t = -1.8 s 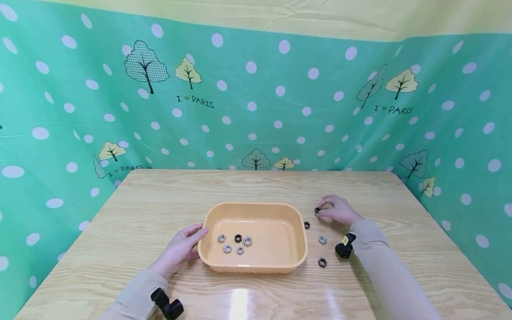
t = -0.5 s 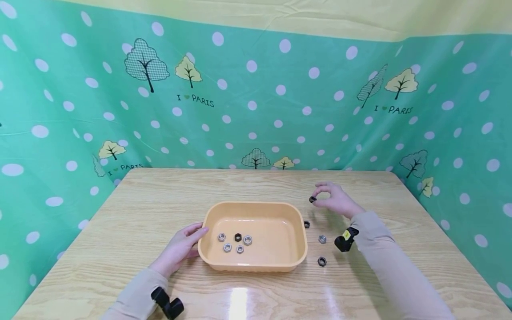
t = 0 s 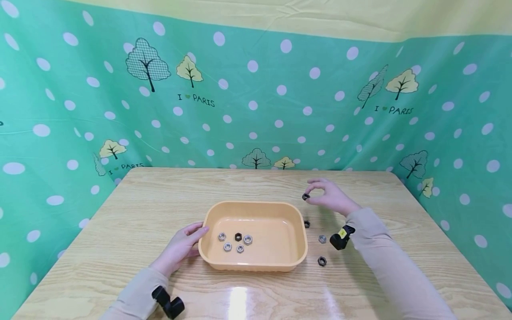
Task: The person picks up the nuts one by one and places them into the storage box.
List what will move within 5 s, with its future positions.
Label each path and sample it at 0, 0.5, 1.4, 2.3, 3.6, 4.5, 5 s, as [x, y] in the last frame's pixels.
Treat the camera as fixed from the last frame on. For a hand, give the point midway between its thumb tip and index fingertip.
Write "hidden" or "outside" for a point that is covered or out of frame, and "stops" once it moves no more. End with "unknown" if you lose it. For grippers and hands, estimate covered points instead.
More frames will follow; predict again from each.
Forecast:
black hex nut: [306, 196] [298, 195] [268, 201] [257, 211] [251, 218] [254, 232] [256, 234]
right hand: [305, 200] [297, 198] [266, 204] [254, 214] [249, 221] [252, 236] [255, 237]

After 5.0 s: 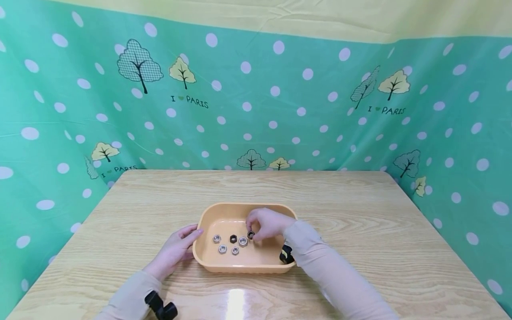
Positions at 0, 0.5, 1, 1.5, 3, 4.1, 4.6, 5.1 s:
right hand: [250, 239] [252, 241] [253, 241] [253, 241] [250, 240] [248, 218] [261, 218] [283, 217]

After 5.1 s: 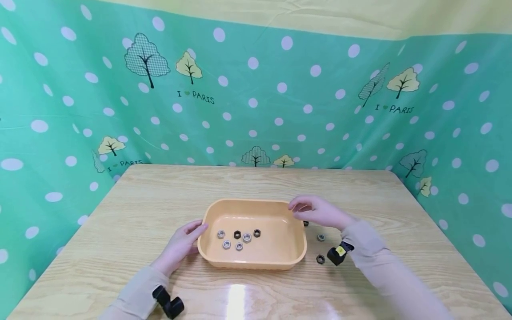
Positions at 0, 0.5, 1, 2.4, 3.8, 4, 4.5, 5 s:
silver hex nut: [321, 237] [321, 237] [321, 237] [321, 237] [321, 238] [322, 236] [324, 231] [325, 227]
right hand: [288, 215] [304, 224] [316, 234] [320, 243] [320, 243] [320, 242] [322, 236] [325, 231]

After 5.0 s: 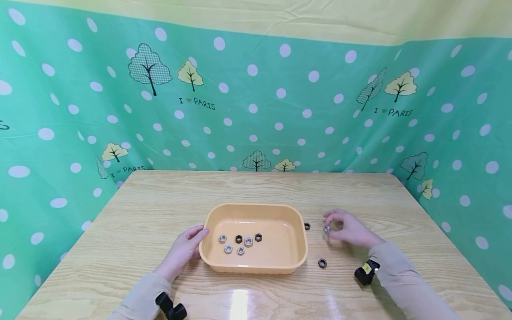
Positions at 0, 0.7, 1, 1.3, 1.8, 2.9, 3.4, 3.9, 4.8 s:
silver hex nut: [326, 229] [324, 221] [319, 217] [317, 214] [311, 210] [292, 199] [277, 198] [265, 202] [253, 226]
right hand: [326, 234] [323, 226] [319, 222] [315, 219] [310, 214] [290, 203] [274, 202] [262, 205] [250, 232]

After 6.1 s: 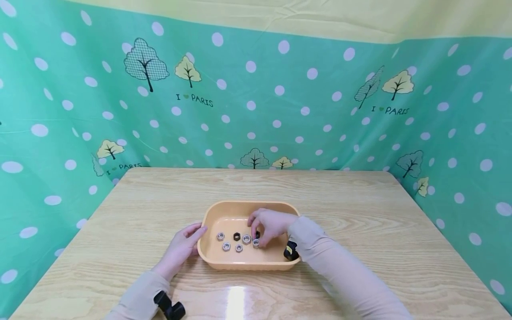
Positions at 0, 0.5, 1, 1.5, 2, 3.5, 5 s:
right hand: [255, 247] [255, 249] [255, 249] [253, 248] [249, 242] [267, 213] [311, 241]

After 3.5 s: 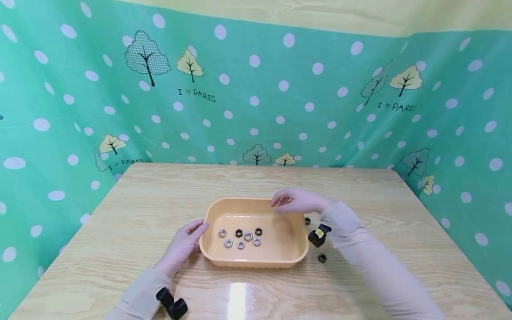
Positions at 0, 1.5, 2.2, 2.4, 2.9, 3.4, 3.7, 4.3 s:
right hand: [270, 211] [313, 239] [323, 259] [323, 262] stops

